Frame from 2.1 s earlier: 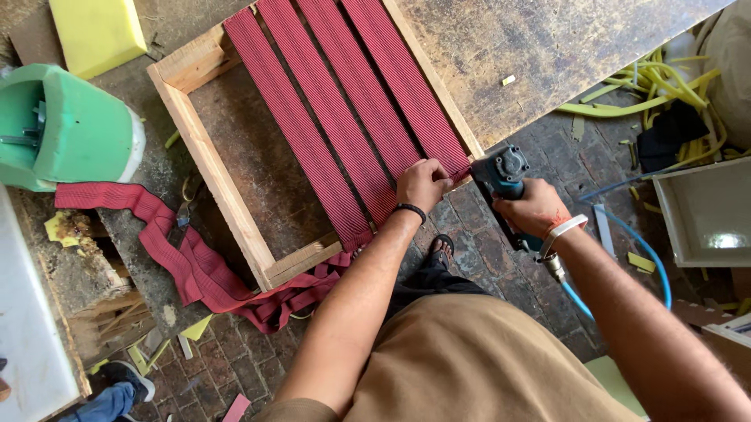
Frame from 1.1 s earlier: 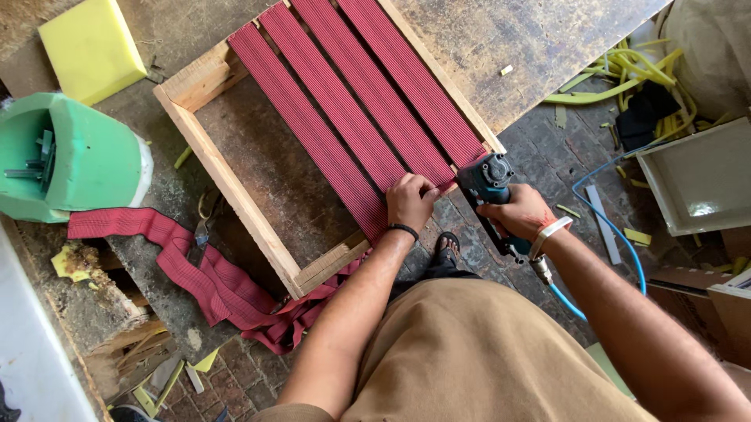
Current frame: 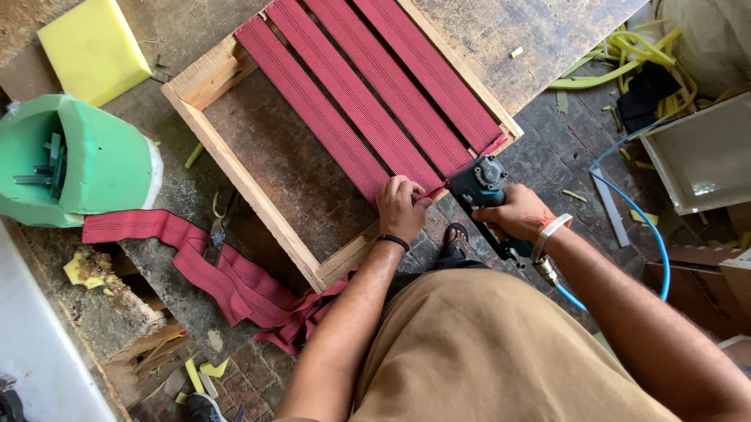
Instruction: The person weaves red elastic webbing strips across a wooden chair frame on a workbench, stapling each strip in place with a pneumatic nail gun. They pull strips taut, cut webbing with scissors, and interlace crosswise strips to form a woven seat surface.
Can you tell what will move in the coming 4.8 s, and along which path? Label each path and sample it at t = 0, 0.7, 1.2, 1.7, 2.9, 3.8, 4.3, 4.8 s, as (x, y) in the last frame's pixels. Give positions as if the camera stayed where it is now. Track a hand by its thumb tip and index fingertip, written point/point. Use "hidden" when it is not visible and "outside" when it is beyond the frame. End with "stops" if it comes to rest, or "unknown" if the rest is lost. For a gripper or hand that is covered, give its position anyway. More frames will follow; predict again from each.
blue pneumatic nail gun: (488, 199) (462, 209) (452, 221) (437, 227) (463, 100) (450, 55) stops
wooden seat frame with red webbing: (340, 117) (340, 117) (340, 117) (340, 117) (339, 119) (371, 82) stops
red webbing strip: (235, 299) (235, 299) (235, 299) (235, 299) (235, 299) (235, 299) (236, 291) (183, 367)
left hand: (427, 200)/(419, 194) (405, 228)/(397, 216) (403, 216)/(394, 214) (380, 206)/(379, 200) (363, 154)/(358, 153) (263, 300)/(237, 299) (253, 290)/(232, 288) outside
right hand: (477, 214)/(484, 218) (457, 228)/(465, 228) (446, 237)/(461, 243) (435, 248)/(449, 241) (476, 137)/(465, 96) (386, 137)/(378, 129) (328, 240)/(318, 235) (328, 242)/(322, 237)

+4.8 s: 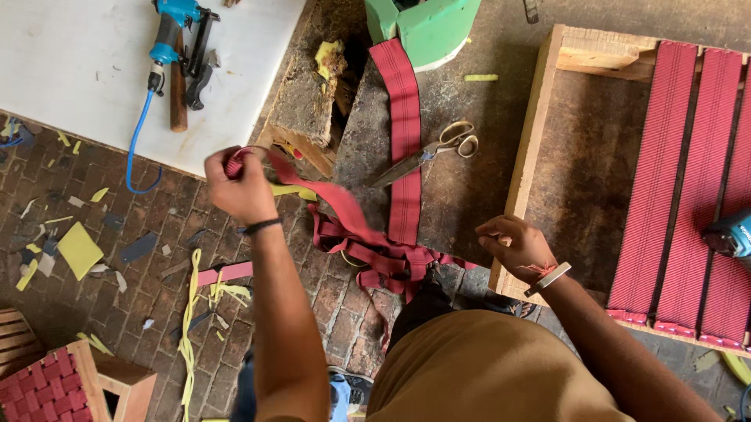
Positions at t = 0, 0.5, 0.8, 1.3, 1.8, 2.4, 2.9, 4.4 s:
blue pneumatic nail gun: (735, 238) (735, 238) (735, 238) (735, 238) (735, 238) (735, 238) (741, 260) (661, 61)
red webbing strip: (334, 199) (539, 285) (632, 277) (680, 256) (654, 224) (560, 198) (577, 188) (576, 196)
left hand: (246, 150)/(238, 147) (581, 249)/(561, 245) (583, 178)/(578, 161) (639, 152)/(618, 135) (638, 142)/(640, 118) (582, 51)/(583, 50) (605, 57)/(603, 52) (589, 75)/(602, 21)
right hand: (482, 241)/(480, 232) (484, 313)/(469, 291) (578, 311)/(563, 292) (674, 179)/(690, 161) (658, 138)/(671, 118) (702, 209)/(720, 207) (696, 280)/(748, 241) (636, 80)/(641, 91)

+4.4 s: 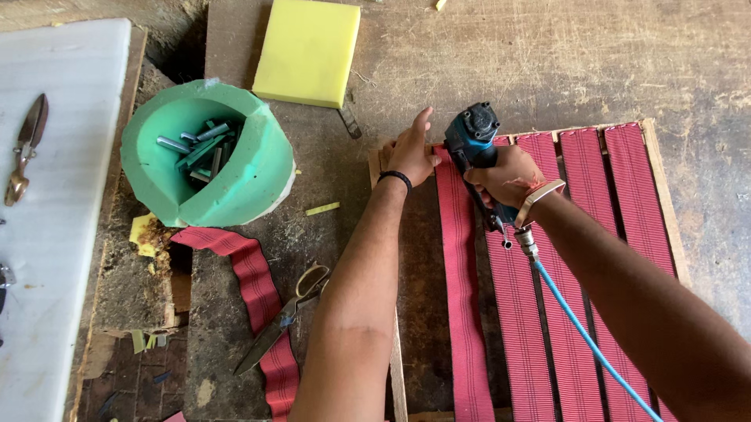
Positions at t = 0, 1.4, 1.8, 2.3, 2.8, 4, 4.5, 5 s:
blue pneumatic nail gun: (481, 162) (567, 223) (567, 223) (567, 223) (567, 223) (564, 219) (531, 198) (463, 167)
red webbing strip: (261, 302) (265, 288) outside (439, 328) (446, 381) (413, 298) (418, 295) (419, 291)
left hand: (437, 159)/(428, 109) (322, 347)/(265, 344) outside/(341, 391) (478, 390)/(449, 386) (422, 231)/(423, 221) (389, 149)/(392, 149) (407, 150)/(402, 148) (409, 149)/(402, 149)
right hand: (470, 176)/(479, 185) (399, 344)/(391, 333) (301, 346)/(285, 342) (438, 204)/(436, 183) (445, 273)/(458, 237) (539, 254)/(568, 225) (513, 221)/(523, 217) (450, 184)/(458, 186)

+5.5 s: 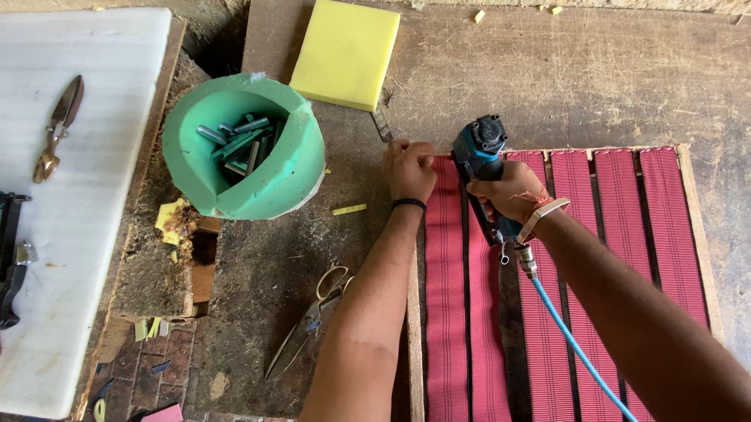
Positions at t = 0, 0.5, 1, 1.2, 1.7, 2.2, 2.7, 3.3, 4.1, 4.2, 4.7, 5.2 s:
blue pneumatic nail gun: (487, 176) (472, 172) (460, 174) (466, 176) (620, 258) (622, 267) (622, 267) (622, 267) (622, 267) (622, 267) (622, 267) (608, 409)
red webbing strip: (485, 302) (485, 302) (485, 302) (485, 302) (485, 302) (470, 292) (508, 331) (495, 310) (493, 316) (493, 308) (489, 304) (490, 301)
left hand: (426, 159)/(430, 153) (400, 157)/(404, 140) (396, 160)/(394, 142) (394, 156)/(393, 138) (417, 167)/(407, 142) (475, 280)/(436, 256) (501, 307)/(516, 317) (492, 368)/(503, 381) (486, 402)/(487, 420) (486, 404)/(484, 420) outside outside
right hand: (470, 188)/(480, 195) (458, 190)/(464, 194) (445, 191)/(457, 198) (446, 189)/(461, 199) (589, 282)/(602, 235) (522, 419)/(520, 342) outside/(524, 363) (502, 395)/(515, 343) outside/(517, 343) (513, 421)/(517, 344) (564, 272)/(622, 228) (580, 421)/(623, 385)

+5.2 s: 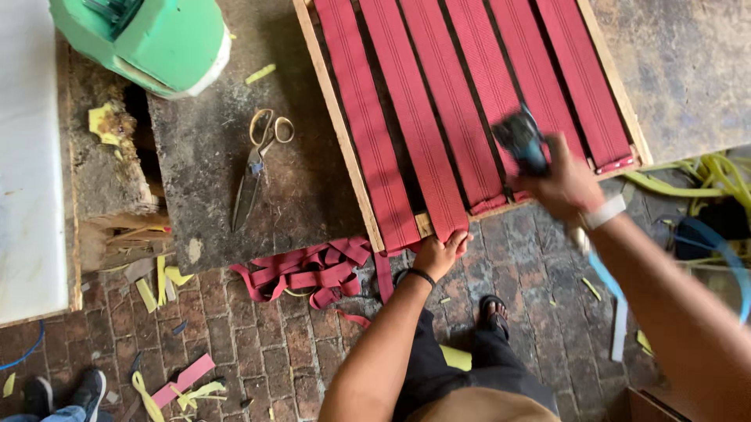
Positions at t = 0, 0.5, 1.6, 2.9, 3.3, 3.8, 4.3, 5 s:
blue pneumatic nail gun: (534, 158) (513, 252) (520, 187) (518, 134) (518, 134) (518, 134) (504, 122) (478, 257)
red webbing strip: (411, 103) (414, 106) (415, 108) (388, 105) stops
red webbing strip: (364, 117) (364, 117) (364, 117) (381, 119) (369, 113) (355, 123) (353, 117) (361, 121)
left hand: (465, 233)/(468, 240) (469, 229)/(467, 246) (473, 240)/(462, 256) (415, 175)/(426, 186) (417, 229)/(428, 238) (417, 234)/(425, 248) (428, 235)/(434, 246) (440, 244)/(447, 249)
right hand: (516, 182)/(545, 138) (497, 262)/(507, 261) (514, 204)/(531, 179) (430, 196)/(418, 161) (422, 215)/(412, 161) (424, 218)/(407, 162) (495, 144)/(520, 94) (480, 274)/(486, 277)

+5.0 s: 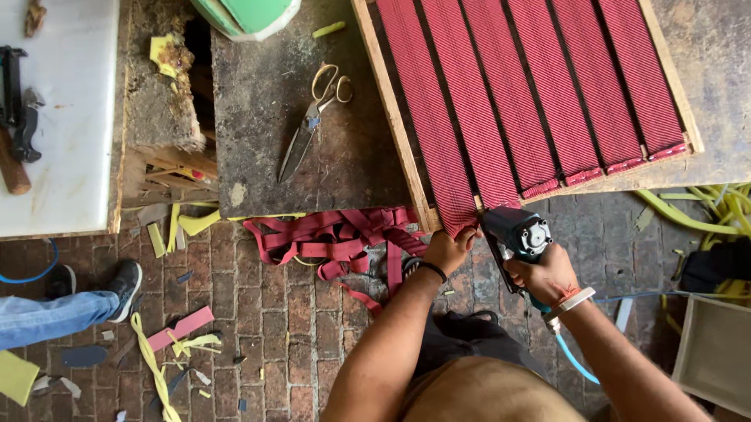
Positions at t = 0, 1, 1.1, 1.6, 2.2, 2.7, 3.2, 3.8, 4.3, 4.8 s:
blue pneumatic nail gun: (520, 244) (494, 251) (508, 253) (595, 203) (590, 79) (585, 71) stops
wooden seat frame with red webbing: (522, 64) (522, 64) (522, 64) (518, 65) (487, 81) (509, 63) stops
red webbing strip: (422, 94) (430, 95) (427, 94) (411, 98) (369, 106) (389, 94) stops
brass-handled scissors: (311, 118) (311, 118) (311, 118) (311, 118) (311, 118) (311, 118) (311, 118) (315, 148) (498, 243) (561, 206)
left hand: (471, 230)/(477, 236) (474, 236)/(473, 236) (475, 226)/(464, 246) (458, 220)/(463, 222) (379, 235)/(358, 240) (448, 148)/(414, 107) (389, 123)/(382, 101) (322, 176)/(321, 173) (478, 255)/(471, 243) (450, 214)/(412, 211)
right hand: (509, 264)/(514, 268) (479, 268)/(496, 278) (491, 267)/(507, 281) (576, 222)/(576, 208) (562, 116)/(549, 82) (463, 168)/(439, 92) (465, 181)/(442, 106) (454, 122)/(450, 95) (527, 247)/(499, 235) (594, 224)/(595, 219)

